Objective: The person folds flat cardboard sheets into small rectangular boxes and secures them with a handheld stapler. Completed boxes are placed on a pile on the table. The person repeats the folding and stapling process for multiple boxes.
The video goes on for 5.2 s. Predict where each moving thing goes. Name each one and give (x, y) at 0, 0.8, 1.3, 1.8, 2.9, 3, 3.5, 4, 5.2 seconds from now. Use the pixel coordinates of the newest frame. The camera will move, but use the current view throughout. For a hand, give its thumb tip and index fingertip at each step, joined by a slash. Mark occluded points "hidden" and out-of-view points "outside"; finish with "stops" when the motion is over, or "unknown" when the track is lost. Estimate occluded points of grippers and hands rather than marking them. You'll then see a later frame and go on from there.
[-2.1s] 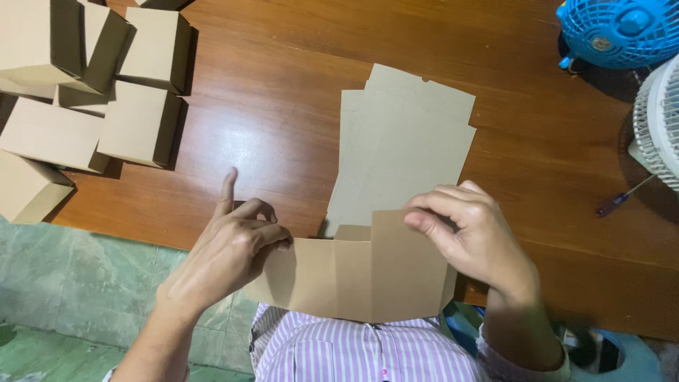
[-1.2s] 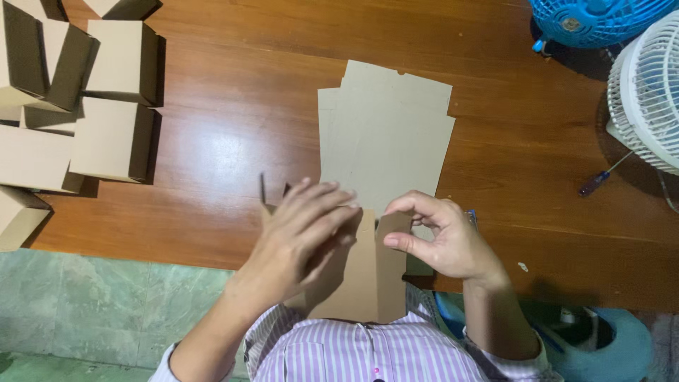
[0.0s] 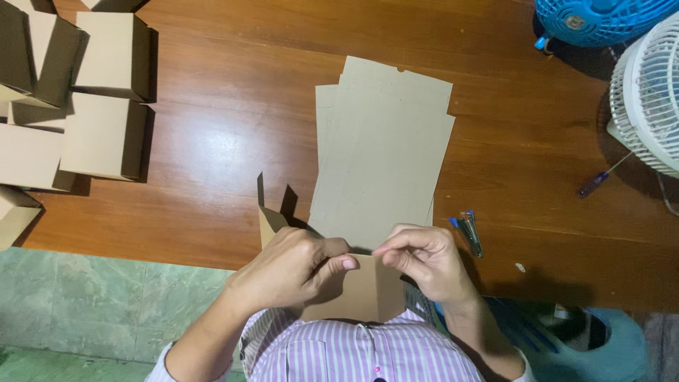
brown cardboard box blank with flaps: (352, 284) (385, 229) (355, 237) (333, 264) (366, 222) (366, 220) (340, 266) (335, 264) (341, 185)
left hand: (358, 262)/(340, 263) (304, 202)/(304, 188) (310, 221)/(312, 206) (328, 243)/(332, 227) (342, 260)/(329, 225) (342, 255)/(337, 234) (321, 235)/(309, 235) (318, 223)/(311, 220) (303, 185)/(281, 148)
right hand: (384, 256)/(378, 254) (505, 181)/(509, 164) (526, 187)/(517, 157) (335, 257)/(351, 215) (352, 256)/(354, 247) (352, 256)/(357, 249) (345, 266)/(348, 231) (342, 248)/(352, 238) (458, 228)/(477, 216)

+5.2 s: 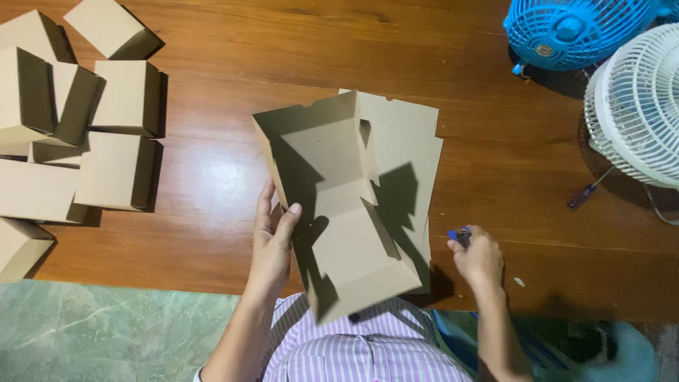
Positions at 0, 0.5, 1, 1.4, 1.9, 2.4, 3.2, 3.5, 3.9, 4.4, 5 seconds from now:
brown cardboard box blank with flaps: (334, 207) (343, 202) (364, 201) (370, 198) (384, 216) (384, 215) (383, 212) (376, 223) (348, 224) (353, 221) (341, 232)
small blue and metal stapler: (460, 237) (411, 229) (409, 206) (414, 219) (390, 259) (410, 261) (365, 248) (366, 250) (382, 234) (377, 249) (352, 272)
left hand: (298, 208)/(277, 175) (331, 218)/(304, 177) (366, 313)/(331, 216) (352, 316)/(338, 226) (354, 304)/(324, 210) (358, 298)/(326, 209) (350, 285)/(345, 225) (351, 289)/(335, 216) (334, 299)/(332, 247) (340, 307)/(328, 252) (325, 299)/(298, 253)
right hand: (451, 243)/(469, 232) (383, 243)/(383, 218) (380, 198)/(385, 202) (383, 215)/(383, 218) (354, 265)/(364, 278) (378, 274)/(394, 243) (360, 251)/(364, 225) (359, 259)/(359, 223) (371, 224)/(366, 189) (367, 228)/(359, 209) (361, 269)/(337, 249)

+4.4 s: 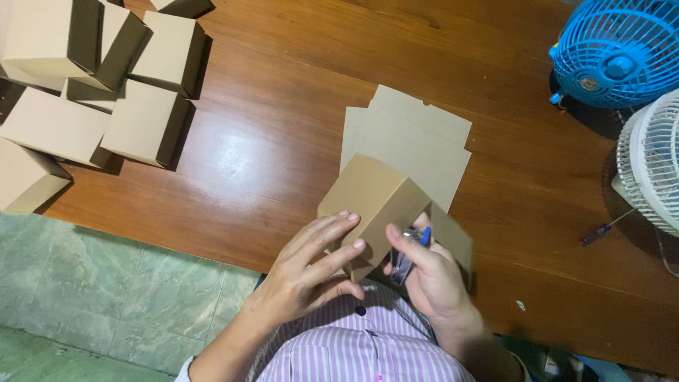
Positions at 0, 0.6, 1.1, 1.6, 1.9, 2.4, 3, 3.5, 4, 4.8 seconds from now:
brown cardboard box blank with flaps: (387, 218) (374, 226) (365, 219) (374, 223) (378, 223) (371, 224) (358, 234) (371, 260) (388, 235) (372, 217)
small blue and metal stapler: (410, 249) (380, 268) (359, 272) (364, 268) (363, 266) (358, 282) (423, 237) (438, 245) (464, 242) (446, 237)
left hand: (363, 300)/(364, 243) (351, 290)/(334, 240) (347, 289)/(326, 247) (360, 287)/(348, 254) (363, 288)/(336, 238) (332, 190)/(304, 177) (346, 220)/(337, 176) (382, 285)/(370, 209) (373, 265)/(362, 210) (359, 271)/(364, 227)
right hand: (399, 227)/(390, 206) (387, 266)/(361, 243) (370, 273)/(347, 254) (369, 272)/(354, 250) (367, 270)/(353, 254) (338, 302)/(339, 275) (379, 242)/(389, 231) (389, 246)/(394, 244) (413, 232)/(419, 233) (396, 234)/(402, 210)

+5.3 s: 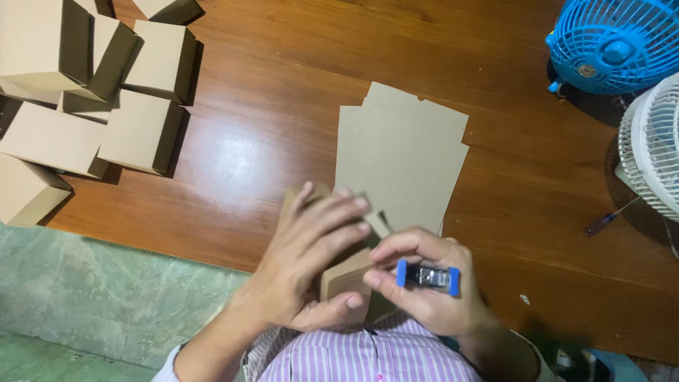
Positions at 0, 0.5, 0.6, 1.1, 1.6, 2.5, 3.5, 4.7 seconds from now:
brown cardboard box blank with flaps: (350, 260) (359, 251) (360, 248) (363, 232) (373, 205) (374, 221) (371, 218) (382, 216)
small blue and metal stapler: (428, 277) (384, 285) (380, 303) (366, 288) (437, 225) (428, 251) (377, 291) (432, 213)
left hand: (355, 292)/(356, 232) (337, 296)/(353, 257) (342, 295)/(355, 256) (349, 291)/(360, 249) (345, 268)/(306, 180) (343, 293)/(314, 177) (352, 290)/(320, 179) (356, 276)/(329, 187)
right hand: (373, 275)/(378, 256) (392, 319)/(368, 269) (379, 333)/(363, 272) (355, 308)/(354, 276) (413, 214)/(403, 189) (401, 244)/(382, 229) (386, 301)/(354, 265) (407, 206)/(395, 183)

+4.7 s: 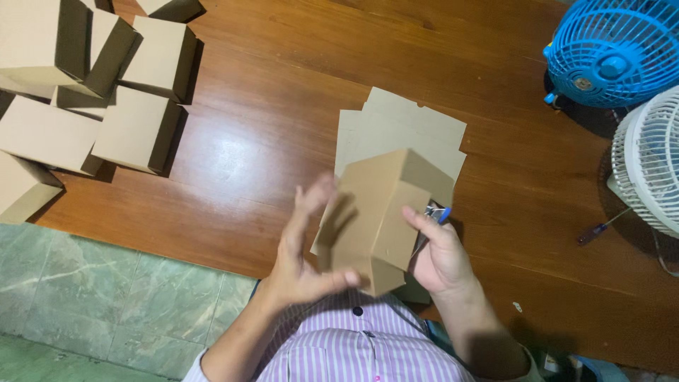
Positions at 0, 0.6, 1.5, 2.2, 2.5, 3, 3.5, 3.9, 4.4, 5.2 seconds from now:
brown cardboard box blank with flaps: (382, 221) (393, 219) (375, 224) (355, 207) (309, 197) stops
small blue and metal stapler: (433, 220) (410, 260) (376, 287) (364, 262) (372, 258) (334, 297) (306, 293) (154, 219) (84, 177) (106, 150)
closed brown cardboard box: (50, 135) (50, 135) (50, 135) (50, 135) (50, 135) (50, 135) (50, 135) (50, 135) (39, 170) (42, 125)
left hand: (357, 281)/(332, 191) (366, 294)/(356, 240) (366, 306)/(358, 261) (309, 210)/(289, 186) (313, 273)/(265, 216) outside outside outside outside (10, 169)/outside
right hand: (409, 213)/(397, 189) (410, 229)/(393, 208) (379, 276)/(352, 250) (366, 279)/(352, 243) (367, 273)/(358, 240) (333, 318)/(321, 280) (297, 305)/(291, 272) (127, 241)/(142, 204) (71, 201)/(77, 149) (99, 170)/(93, 107)

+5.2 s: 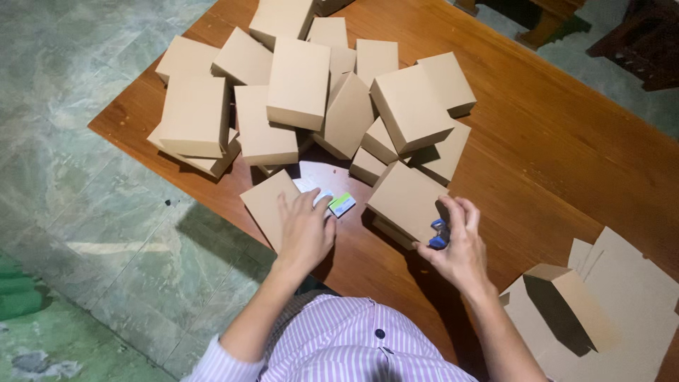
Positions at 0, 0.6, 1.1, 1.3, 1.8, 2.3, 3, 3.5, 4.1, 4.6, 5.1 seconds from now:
small blue and metal stapler: (439, 235) (448, 253) (403, 276) (409, 272) (418, 272) (448, 264) (422, 278) (411, 280) (398, 284) (413, 282) (458, 258)
small green and white staple box: (341, 204) (356, 218) (375, 264) (378, 266) (384, 274) (401, 263) (393, 263) (374, 269) (368, 277) (371, 269) (382, 260)
left hand: (333, 219)/(328, 196) (361, 231)/(355, 213) (375, 258)/(377, 256) (378, 264)/(379, 257) (386, 269)/(389, 256) (383, 270)/(389, 262) (380, 269)/(383, 258) (361, 272)/(378, 253) (363, 274)/(381, 260) (360, 270)/(378, 254) (353, 266)/(373, 249)
right hand: (416, 246)/(444, 196) (420, 248)/(437, 222) (372, 287)/(381, 248) (381, 274)/(387, 255) (394, 266)/(395, 266) (424, 254)/(421, 258) (407, 268)/(409, 255) (401, 275)/(392, 257) (387, 282)/(379, 265) (386, 277)/(389, 265) (453, 248)/(447, 247)

